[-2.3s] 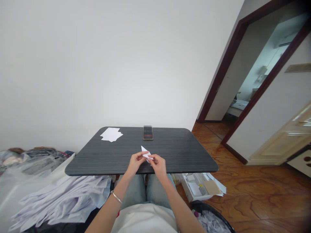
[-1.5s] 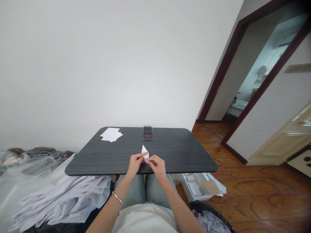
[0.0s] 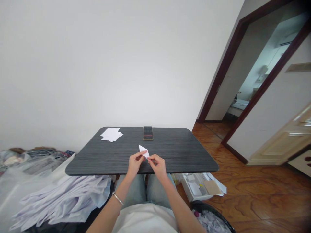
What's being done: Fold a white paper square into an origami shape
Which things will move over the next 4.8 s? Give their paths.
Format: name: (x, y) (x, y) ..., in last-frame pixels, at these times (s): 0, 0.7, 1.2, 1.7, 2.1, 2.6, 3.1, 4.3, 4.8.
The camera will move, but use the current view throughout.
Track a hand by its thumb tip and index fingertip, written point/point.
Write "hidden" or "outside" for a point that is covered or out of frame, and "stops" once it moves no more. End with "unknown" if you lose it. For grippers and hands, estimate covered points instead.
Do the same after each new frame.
folded white origami paper: (144, 152) (146, 156) (148, 157) (148, 158) (148, 158) (148, 158) (148, 160) (149, 160) (150, 162)
left hand: (145, 156)/(147, 152) (147, 158)/(149, 157) (148, 159)/(146, 155) (147, 158)/(147, 158) (148, 158)/(145, 158) (147, 156)/(146, 154) (148, 157)/(147, 155) (151, 161)/(150, 155) (152, 163)/(151, 159)
right hand: (149, 159)/(147, 160) (152, 157)/(150, 155) (151, 158)/(150, 157) (151, 158)/(150, 158) (151, 157)/(151, 159) (151, 157)/(152, 155) (150, 156)/(150, 157) stops

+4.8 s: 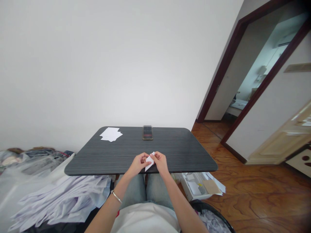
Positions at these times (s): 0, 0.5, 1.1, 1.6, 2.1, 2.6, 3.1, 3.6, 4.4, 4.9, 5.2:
left hand: (152, 163)/(151, 159) (152, 160)/(148, 164) (145, 154)/(143, 161) (146, 154)/(145, 160) (147, 156)/(146, 154) (145, 154)/(145, 152) (145, 154)/(143, 153) (146, 155)/(144, 154) (148, 157)/(148, 157) (150, 158)/(148, 157) (148, 156)/(149, 157)
right hand: (151, 155)/(151, 157) (154, 153)/(154, 161) (149, 155)/(150, 160) (148, 157)/(150, 161) (151, 155)/(150, 160) (150, 155)/(150, 159) (152, 155)/(151, 154) (151, 157)/(151, 155) (150, 158)/(153, 155) (150, 157)/(153, 154) (151, 157)/(154, 152)

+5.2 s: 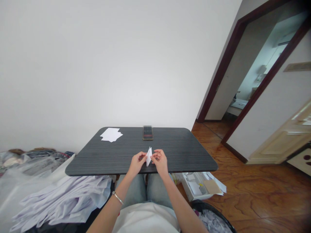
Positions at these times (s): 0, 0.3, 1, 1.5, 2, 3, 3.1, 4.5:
right hand: (151, 156)/(154, 152) (149, 158)/(151, 154) (149, 156)/(149, 159) (149, 156)/(150, 160) (149, 156)/(150, 161) (149, 157)/(152, 157) (150, 156)/(152, 157) (149, 158)/(150, 155)

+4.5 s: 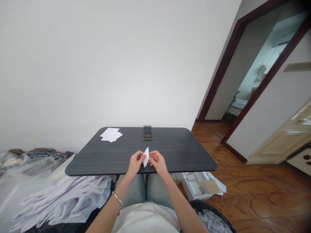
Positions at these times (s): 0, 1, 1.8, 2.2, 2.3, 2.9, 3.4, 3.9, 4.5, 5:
folded white origami paper: (146, 157) (147, 157) (148, 157) (148, 157) (148, 156) (148, 156) (149, 156) (151, 154) stops
left hand: (146, 155)/(145, 157) (148, 157)/(147, 157) (147, 156)/(146, 157) (147, 156)/(145, 155) (148, 157)/(145, 154) (148, 156)/(145, 153) (148, 156)/(146, 160) (151, 160)/(149, 163) stops
right hand: (149, 158)/(150, 155) (147, 158)/(149, 158) (149, 156)/(150, 154) (149, 156)/(150, 157) (149, 156)/(150, 157) (150, 155)/(151, 158) (151, 154)/(152, 158) (154, 153)/(154, 157) stops

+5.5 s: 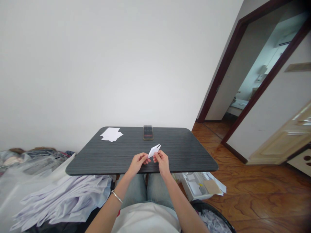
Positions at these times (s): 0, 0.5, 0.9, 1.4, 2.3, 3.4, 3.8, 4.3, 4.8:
folded white origami paper: (154, 152) (153, 153) (152, 154) (150, 156) (152, 156) (150, 158) (146, 156) (146, 154) (144, 156)
left hand: (148, 155)/(150, 159) (149, 157)/(149, 158) (150, 159)/(149, 161) (150, 161)/(149, 159) (152, 164)/(151, 157) (148, 156)/(147, 159) (146, 154)/(145, 157) (146, 154)/(143, 157) (144, 153)/(144, 156)
right hand: (155, 152)/(155, 155) (153, 153)/(152, 154) (152, 154)/(152, 158) (151, 154)/(152, 158) (151, 155)/(152, 159) (151, 155)/(152, 161) (148, 157)/(150, 161) (149, 155)/(149, 160) (148, 157)/(147, 160)

